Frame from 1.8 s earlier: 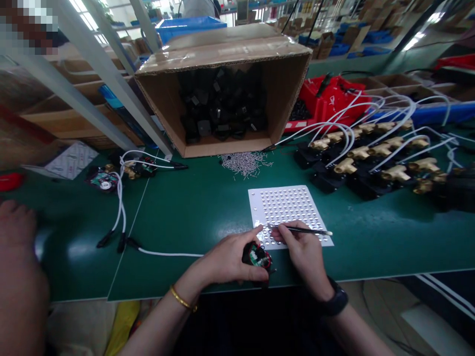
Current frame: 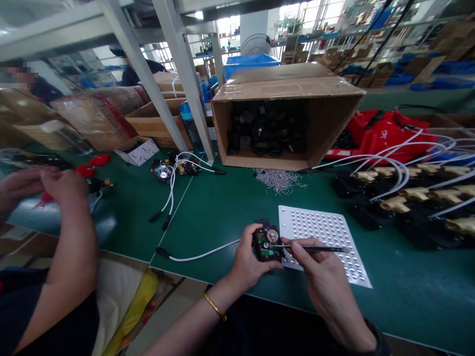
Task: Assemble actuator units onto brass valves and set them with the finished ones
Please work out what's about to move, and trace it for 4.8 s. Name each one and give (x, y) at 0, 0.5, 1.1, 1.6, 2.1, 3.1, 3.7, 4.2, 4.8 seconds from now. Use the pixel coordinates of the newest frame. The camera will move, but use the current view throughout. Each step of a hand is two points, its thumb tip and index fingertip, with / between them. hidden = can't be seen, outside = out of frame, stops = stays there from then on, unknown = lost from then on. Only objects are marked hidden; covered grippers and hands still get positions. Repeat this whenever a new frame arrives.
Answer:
black actuator with brass valve and white cable: (267, 243) (268, 242) (269, 242) (264, 232) (265, 233) (266, 236) (288, 245) (264, 233) (260, 236)
black tweezers: (313, 248) (312, 247) (311, 244) (369, 268) hidden hidden (309, 228) (294, 232) (289, 234)
black plastic actuator cover: hidden hidden hidden hidden hidden (325, 240) (303, 242) (275, 232) (265, 233)
left hand: (285, 269)/(261, 227) (285, 267)/(260, 227) (281, 264)/(262, 227) (269, 248)/(267, 230) unknown
right hand: (293, 243)/(292, 242) (292, 243)/(292, 242) (295, 240)/(295, 242) (333, 228)/(327, 220) (276, 151)/(276, 152) (344, 243)/(314, 228) (302, 236)/(293, 226) (275, 241)/(275, 223) (267, 242)/(267, 229)

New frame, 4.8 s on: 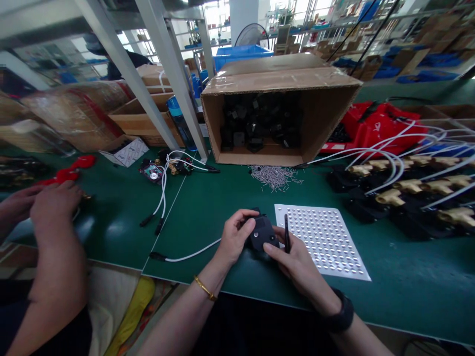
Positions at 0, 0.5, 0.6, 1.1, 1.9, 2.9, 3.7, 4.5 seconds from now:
black actuator with brass valve and white cable: (257, 237) (260, 226) (265, 214) (269, 229) stops
black tweezers: (286, 233) (289, 225) (280, 225) (315, 217) (287, 206) (292, 214) (289, 189) (304, 186)
black plastic actuator cover: (262, 234) (264, 233) (262, 223) (269, 239) stops
left hand: (255, 221)/(256, 213) (259, 228)/(246, 189) (248, 214)/(236, 180) (257, 184)/(263, 184) (232, 211)/(231, 210) (249, 219)/(252, 220) (245, 228)/(260, 225) (247, 221)/(250, 216)
right hand: (264, 244)/(264, 230) (267, 237)/(267, 219) (276, 228)/(267, 212) (297, 214)/(289, 213) (281, 211)/(275, 211) (282, 217)/(277, 218) (287, 193)/(284, 194) (292, 194)/(290, 199)

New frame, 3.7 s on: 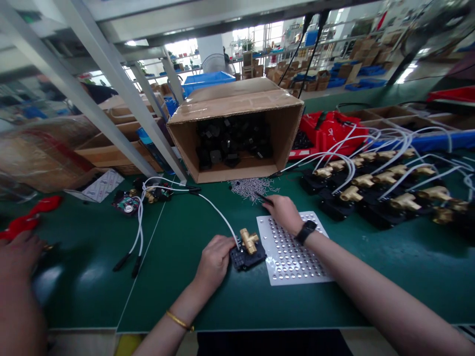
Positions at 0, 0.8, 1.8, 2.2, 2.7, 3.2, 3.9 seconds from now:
black actuator with brass valve and white cable: (248, 252) (248, 252) (248, 252) (248, 252) (248, 252) (248, 248) (276, 249)
black tweezers: (266, 201) (275, 199) (273, 204) (282, 242) (274, 253) (276, 263) hidden
black plastic actuator cover: (249, 262) (249, 262) (249, 262) (249, 262) (249, 262) (250, 257) (275, 260)
left hand: (227, 251)/(242, 245) (224, 246)/(228, 239) (235, 267)/(240, 266) (239, 269)/(243, 266) (242, 267)/(244, 267) (243, 264)/(242, 270) (255, 193)/(247, 180)
right hand: (265, 206)/(264, 207) (266, 208)/(266, 212) (269, 210)/(269, 213) (270, 248)/(270, 244) (271, 253)/(265, 255) (274, 261)/(264, 256) (264, 260)/(264, 233)

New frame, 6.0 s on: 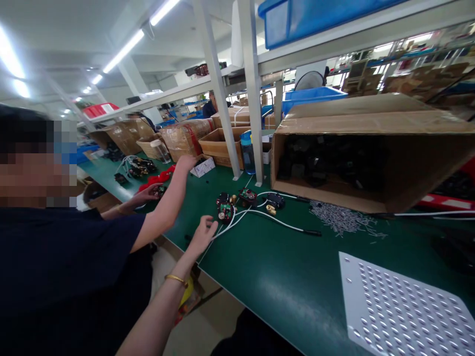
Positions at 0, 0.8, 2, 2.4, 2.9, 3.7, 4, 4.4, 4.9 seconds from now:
black actuator with brass valve and white cable: (225, 212) (239, 203) (317, 276) (322, 280) (317, 273) (325, 285) (328, 288) stops
black tweezers: hidden (435, 336) (354, 292) (349, 299) (309, 202) (356, 299) (347, 314) (344, 310) (347, 314)
left hand: (219, 223)/(216, 218) (239, 215)/(237, 194) (325, 309)/(302, 249) (336, 306)/(317, 263) (338, 307)/(317, 259) (351, 325)/(324, 264) (354, 329)/(328, 269) stops

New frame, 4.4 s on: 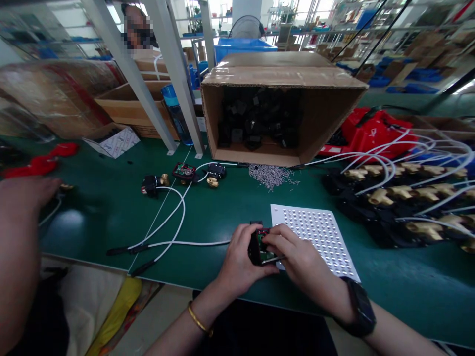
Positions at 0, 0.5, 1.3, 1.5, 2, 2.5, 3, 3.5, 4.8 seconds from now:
black actuator with brass valve and white cable: (263, 246) (263, 247) (261, 246) (263, 245) (287, 288) (288, 283) (282, 279) (263, 244) (263, 244)
black tweezers: (274, 259) (275, 262) (270, 249) (279, 232) (339, 259) (333, 264) (334, 265) (318, 249) (327, 261)
left hand: (280, 271)/(263, 230) (281, 271)/(263, 229) (278, 270)/(262, 229) (277, 270)/(259, 229) (300, 332)/(304, 272) (301, 317)/(299, 253) (295, 319)/(290, 256) (280, 271)/(255, 227) (279, 269)/(256, 227)
right hand: (278, 247)/(260, 243) (276, 249)/(264, 252) (267, 248)/(267, 249) (264, 242)/(275, 238) (322, 251)/(314, 254) (309, 252)/(305, 257) (308, 255)/(309, 256) (309, 244)/(305, 249) (302, 252)/(301, 252)

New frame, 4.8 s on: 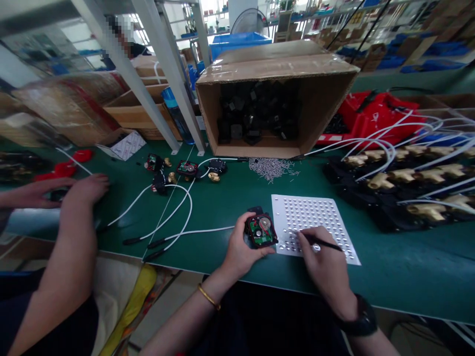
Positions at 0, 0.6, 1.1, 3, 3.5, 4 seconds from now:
black tweezers: (322, 243) (308, 254) (307, 258) hidden hidden (323, 202)
black plastic actuator cover: hidden hidden hidden (264, 140) (309, 212) (313, 207)
right hand: (299, 235)/(298, 236) (280, 244)/(280, 241) (275, 246)/(276, 247) (261, 148)/(268, 131) (312, 227)/(313, 200) (311, 213)/(303, 203)

